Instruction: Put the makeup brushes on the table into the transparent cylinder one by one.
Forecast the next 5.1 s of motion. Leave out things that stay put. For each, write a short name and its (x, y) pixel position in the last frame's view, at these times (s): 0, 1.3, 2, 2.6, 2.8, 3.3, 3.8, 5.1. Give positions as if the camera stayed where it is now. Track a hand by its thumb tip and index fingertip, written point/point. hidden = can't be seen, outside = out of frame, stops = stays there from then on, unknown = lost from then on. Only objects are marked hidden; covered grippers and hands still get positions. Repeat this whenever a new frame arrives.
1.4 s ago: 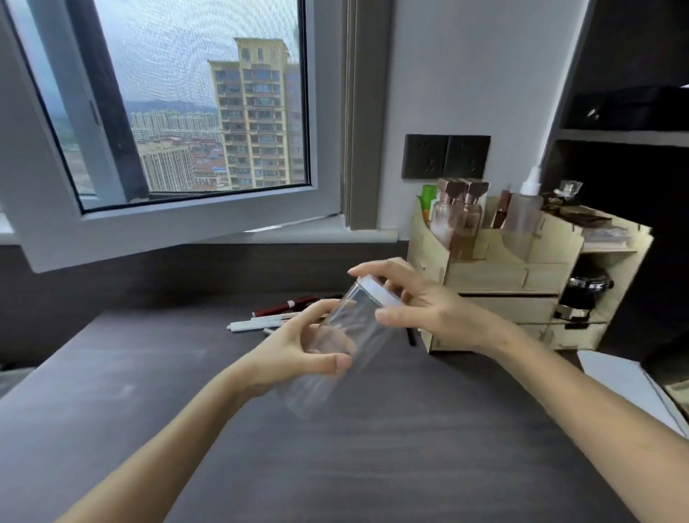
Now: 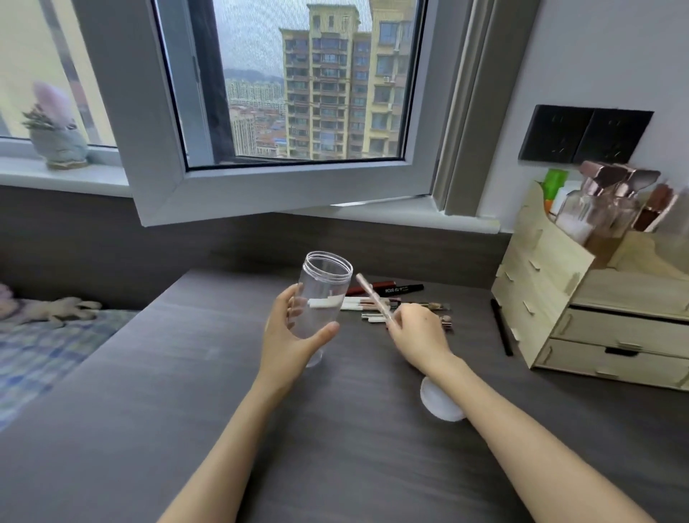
transparent cylinder jar: (319, 305) (295, 294) (336, 310) (324, 299) (307, 291) (304, 288) (328, 302) (336, 307)
pale pink makeup pencil: (376, 299) hidden (338, 328) (321, 322) (317, 305) (312, 303) (325, 321) hidden
gold makeup brush: (422, 306) (405, 305) (385, 283) (320, 317) (314, 302) (309, 300) (320, 319) hidden
thick black makeup pen: (398, 290) (398, 290) (398, 290) (398, 290) (398, 290) (402, 293) (401, 271) (332, 332)
thin black makeup pencil: (501, 327) (501, 327) (501, 327) (501, 327) (501, 327) (501, 327) hidden (445, 294)
left hand: (339, 326)/(307, 284) (319, 315)/(281, 278) (341, 339)/(321, 286) (330, 330)/(305, 280) (319, 320)/(286, 276) (317, 316)/(283, 273) (332, 331)/(309, 281) (343, 341)/(317, 287)
right hand: (392, 314)/(398, 319) (430, 298)/(426, 296) (411, 275)/(409, 272) (412, 260)/(391, 256) (417, 287)/(408, 275) (427, 290)/(417, 283) (435, 278)/(427, 266) (465, 307)/(448, 305)

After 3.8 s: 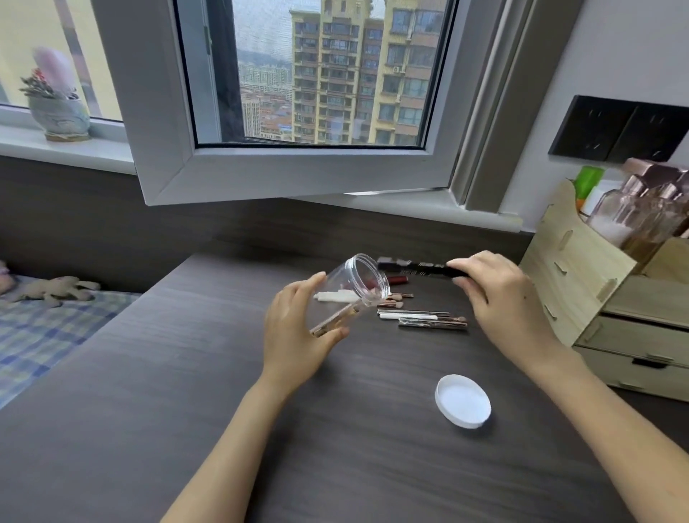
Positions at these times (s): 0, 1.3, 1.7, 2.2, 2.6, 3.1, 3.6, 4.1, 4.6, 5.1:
transparent cylinder jar: (342, 297) (352, 303) (364, 316) (332, 291) (289, 273) (300, 276) (371, 323) (333, 293) (321, 289) (360, 319)
thick black makeup pen: (422, 267) (349, 331) (356, 343) (329, 314) (295, 289) (303, 294) (364, 347) (327, 317) (316, 311) (353, 340)
thin black makeup pencil: hidden (468, 295) (395, 321) hidden hidden hidden hidden hidden hidden hidden
dark red makeup tube: (392, 280) (392, 280) (392, 280) (392, 280) (367, 282) (381, 250) (403, 324) (351, 291) (339, 285) (363, 326)
patterned silver makeup pen: (432, 325) (432, 325) (432, 325) (432, 325) (432, 325) (432, 325) (432, 325) (432, 325) (430, 326) (405, 309)
left hand: (346, 328)/(324, 273) (358, 339)/(333, 280) (364, 350)/(345, 288) (341, 324)/(311, 273) (317, 298)/(272, 264) (323, 304)/(279, 265) (365, 354)/(356, 292) (342, 328)/(313, 276) (334, 322)/(301, 274) (353, 348)/(343, 290)
right hand: (461, 277)/(453, 264) (491, 309)/(472, 306) (419, 312)/(431, 304) (417, 265)/(405, 267) (400, 287)/(390, 276) (405, 267)/(402, 260) (414, 320)/(421, 306) (460, 295)/(453, 298) (460, 327)/(463, 328) (455, 310)/(454, 310)

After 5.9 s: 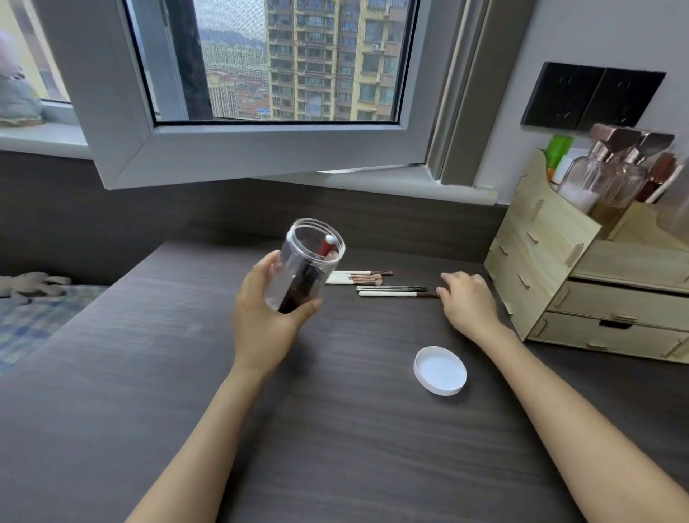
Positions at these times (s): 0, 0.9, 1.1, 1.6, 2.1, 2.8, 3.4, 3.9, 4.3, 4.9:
transparent cylinder jar: (304, 267) (324, 289) (341, 302) (297, 267) (304, 270) (331, 291) (278, 260) (288, 262) (332, 291) (307, 270)
thick black makeup pen: (298, 289) (316, 307) (332, 322) (292, 286) (298, 291) (323, 313) (278, 276) (286, 281) (323, 310) (302, 291)
dark red makeup tube: (320, 256) (335, 287) (345, 307) (311, 254) (321, 257) (307, 245) (295, 234) (307, 244) (314, 249) (325, 255)
white makeup brush with rose-gold ferrule: (398, 294) (373, 269) (341, 281) hidden hidden hidden hidden hidden hidden hidden
slim silver makeup pencil: (392, 288) (392, 288) (391, 295) (388, 314) (413, 255) (336, 282) hidden hidden hidden hidden
white makeup brush with small dark tip: (358, 273) (358, 273) (358, 273) (358, 273) (358, 273) (358, 273) (358, 273) (375, 220) (344, 288) hidden
left hand: (318, 300)/(283, 253) (327, 320)/(305, 265) (338, 333)/(328, 271) (309, 298)/(273, 253) (314, 302)/(280, 255) (344, 323)/(317, 263) (305, 287)/(261, 251) (308, 292)/(266, 252) (332, 320)/(313, 265) (323, 304)/(289, 257)
right hand: (443, 286)/(444, 275) (447, 255)/(438, 258) (374, 285)/(376, 286) (412, 305)/(409, 298) (438, 271)/(431, 272) (352, 268)/(347, 271) (390, 269)/(383, 265) (413, 242)/(403, 247) (391, 265)/(385, 267) (390, 231)/(378, 238)

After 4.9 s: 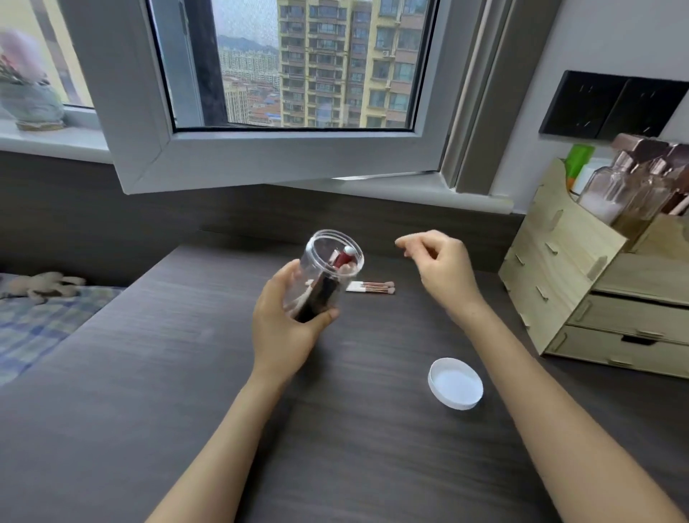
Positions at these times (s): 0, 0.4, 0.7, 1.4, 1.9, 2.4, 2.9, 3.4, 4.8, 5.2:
transparent cylinder jar: (321, 277) (271, 264) (285, 265) (360, 317) (295, 272) (263, 266) (288, 270) (331, 294) stops
thick black makeup pen: (315, 299) (325, 309) (332, 317) (349, 336) hidden hidden hidden hidden hidden hidden
dark red makeup tube: (339, 263) (279, 235) (295, 239) (383, 316) hidden hidden hidden hidden hidden hidden
white makeup brush with rose-gold ferrule: (361, 291) (361, 291) (345, 294) (398, 330) hidden hidden hidden hidden hidden hidden
white makeup brush with rose-gold ferrule: (361, 288) (361, 288) (361, 288) (361, 288) (361, 288) (334, 290) (365, 241) (344, 308) hidden hidden
white makeup brush with rose-gold ferrule: (361, 284) (361, 284) (361, 284) (361, 284) (361, 284) (361, 284) (361, 284) hidden (414, 239) (411, 257)
left hand: (336, 312)/(303, 264) (304, 283)/(255, 253) (312, 291)/(267, 256) (356, 341)/(347, 285) (322, 301)/(280, 262) (295, 286)/(243, 260) (310, 297)/(265, 261) (337, 325)/(312, 270) stops
right hand: (406, 240)/(393, 247) (378, 289)/(381, 283) (385, 289)/(386, 288) (399, 293)/(394, 299) (393, 282)/(388, 280) (374, 285)/(372, 284) (426, 248)/(414, 250) (352, 270)/(364, 273) (468, 213)/(471, 220) (461, 218)/(454, 229)

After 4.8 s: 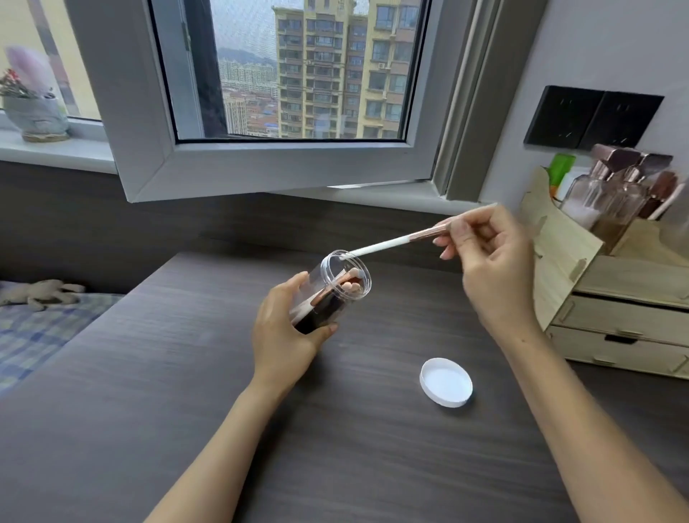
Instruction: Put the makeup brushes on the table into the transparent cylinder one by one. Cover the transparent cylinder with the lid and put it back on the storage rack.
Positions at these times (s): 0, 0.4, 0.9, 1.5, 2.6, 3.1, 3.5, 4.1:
transparent cylinder jar: (326, 294) (329, 296) (333, 296) (364, 303) (440, 356) (581, 262) outside (680, 213)
white round lid: (446, 383) (446, 383) (446, 383) (474, 278) (485, 274) (632, 171) outside outside
white makeup brush with rose-gold ferrule: (398, 240) (389, 255) hidden hidden hidden hidden hidden hidden
left hand: (334, 325)/(307, 274) (336, 329)/(308, 276) (342, 331)/(313, 280) (378, 346)/(354, 287) (466, 372)/(449, 320) (611, 290)/(565, 221) (650, 252)/(682, 186) (627, 244)/(639, 212)
right hand: (453, 218)/(455, 224) (445, 223)/(439, 232) (407, 292)/(399, 285) (477, 275)/(481, 263) (492, 273)/(450, 225) (555, 258)/(585, 201) outside (647, 197)/outside

